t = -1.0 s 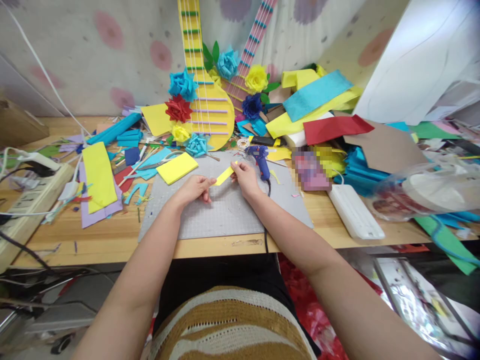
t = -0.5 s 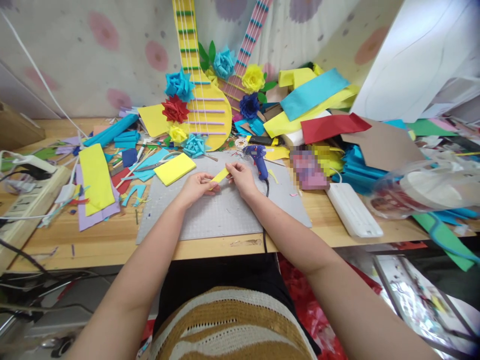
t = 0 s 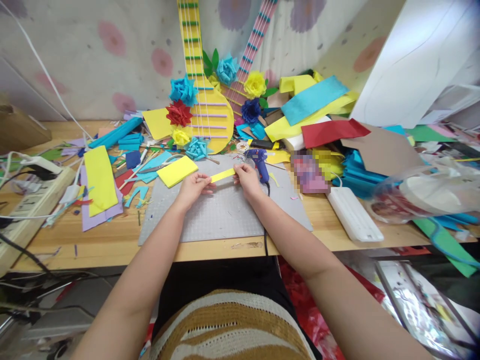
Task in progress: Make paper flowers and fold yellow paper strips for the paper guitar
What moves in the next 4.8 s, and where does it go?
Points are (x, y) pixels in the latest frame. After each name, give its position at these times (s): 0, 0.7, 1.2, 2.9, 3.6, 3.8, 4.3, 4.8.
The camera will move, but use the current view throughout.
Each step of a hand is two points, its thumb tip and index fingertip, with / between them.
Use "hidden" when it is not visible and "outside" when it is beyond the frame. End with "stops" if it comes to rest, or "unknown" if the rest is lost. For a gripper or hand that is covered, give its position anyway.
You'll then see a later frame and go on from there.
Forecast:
narrow folded yellow paper strip: (223, 176) (226, 173) (224, 175) (222, 165) stops
yellow paper square: (178, 171) (178, 171) (178, 171) (178, 171) (178, 171) (187, 167) (185, 165) (181, 157)
left hand: (212, 179)/(209, 179) (226, 181)/(221, 177) (222, 182)/(220, 180) (213, 165)/(203, 159) (178, 160)/(181, 162) (178, 173)/(176, 174) (177, 176)/(179, 174) (168, 164)/(168, 158)
right hand: (234, 165)/(237, 170) (220, 172)/(227, 167) (224, 171)/(230, 170) (236, 164)/(241, 164) (231, 171)/(232, 171) stops

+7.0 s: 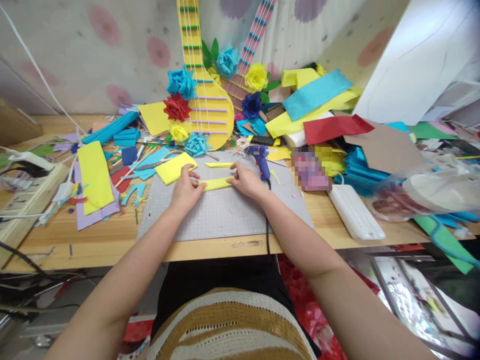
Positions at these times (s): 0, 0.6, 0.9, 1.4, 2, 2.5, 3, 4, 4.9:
left hand: (205, 184)/(195, 167) (203, 184)/(199, 168) (204, 184)/(205, 179) (208, 184)/(209, 185) (212, 184)/(210, 185) (215, 188)/(209, 185) (215, 186)/(210, 185) (208, 189)/(206, 183) (206, 183)/(205, 174)
right hand: (230, 180)/(230, 171) (228, 177)/(230, 170) (229, 177)/(230, 172) (229, 176)/(229, 174) (215, 181)/(228, 174) (232, 181)/(228, 173) (221, 184)/(217, 181) (220, 185)/(213, 176) (217, 185)/(211, 189)

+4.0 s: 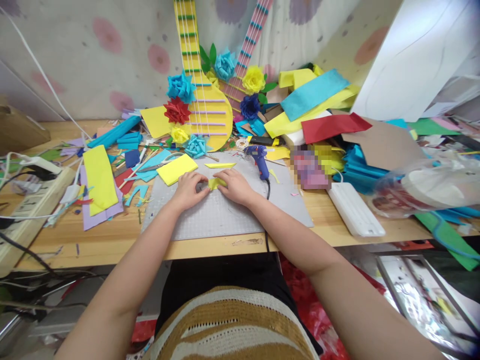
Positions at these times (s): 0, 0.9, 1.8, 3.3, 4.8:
yellow paper square: (215, 183) (210, 187) (212, 175) stops
right hand: (219, 185)/(213, 177) (217, 185)/(211, 189) (217, 186)/(217, 187) (214, 185)/(219, 186) (218, 185)/(219, 179)

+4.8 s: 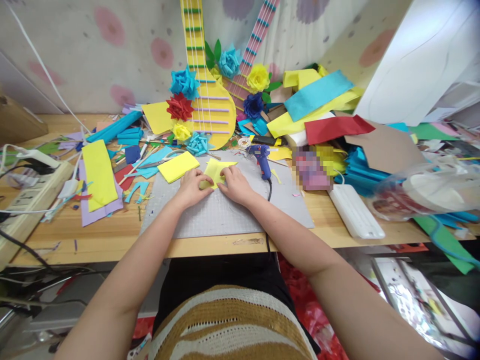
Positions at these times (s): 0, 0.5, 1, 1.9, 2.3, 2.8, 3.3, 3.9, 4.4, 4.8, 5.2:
left hand: (212, 189)/(212, 184) (198, 186)/(207, 183) (211, 191)/(214, 191) (216, 189)/(212, 174) (217, 188)/(212, 187) (217, 188)/(216, 188) (218, 192)/(215, 188) (217, 191)/(215, 188) (222, 194)/(216, 188) (215, 190)/(214, 188) (210, 188)/(213, 186)
right hand: (219, 184)/(220, 177) (222, 186)/(215, 188) (227, 185)/(220, 187) stops

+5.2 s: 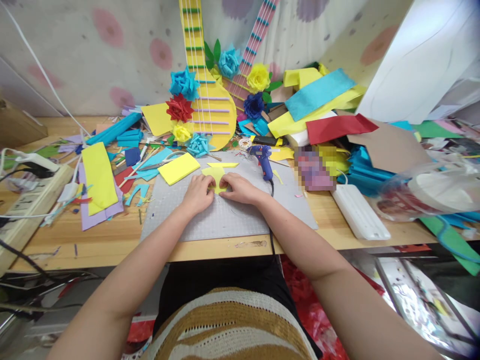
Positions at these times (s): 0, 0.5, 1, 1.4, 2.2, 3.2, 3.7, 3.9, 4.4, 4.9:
left hand: (211, 190)/(215, 188) (196, 189)/(209, 173) (197, 189)/(206, 176) (193, 189)/(204, 170) (200, 187)/(209, 165) (197, 188)/(204, 163) (200, 190)/(209, 171) (200, 189)/(207, 171) (200, 189)/(210, 173) (205, 188)/(216, 187)
right hand: (222, 194)/(220, 188) (222, 189)/(218, 181) (224, 186)/(216, 173) (221, 187)/(210, 176) (216, 190)/(211, 176) (219, 182)/(215, 185) (215, 186)/(215, 185) (217, 181)/(216, 182) (218, 180)/(218, 175) (218, 180)/(218, 180)

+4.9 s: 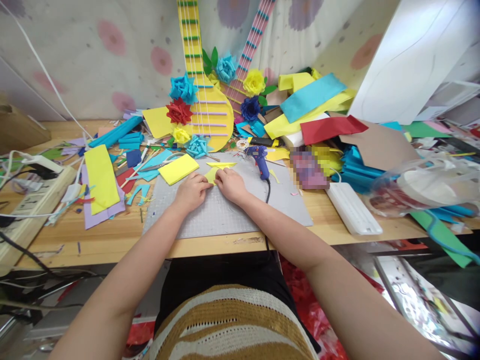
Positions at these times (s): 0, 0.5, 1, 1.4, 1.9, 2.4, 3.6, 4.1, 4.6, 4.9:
left hand: (204, 188)/(214, 187) (203, 188)/(214, 188) (198, 188)/(210, 172) (200, 192)/(212, 173) (194, 190)/(204, 170) (207, 194)/(216, 173) (205, 190)/(211, 175) (211, 185)/(214, 180) (213, 180)/(211, 182) (213, 180)/(210, 181)
right hand: (216, 180)/(217, 180) (223, 178)/(218, 178) (222, 184)/(217, 179) (222, 185)/(215, 179) (223, 184)/(213, 179) (223, 180)/(213, 173) (213, 186)/(214, 181) (230, 178)/(221, 171) (226, 179)/(220, 174) (222, 180)/(219, 176)

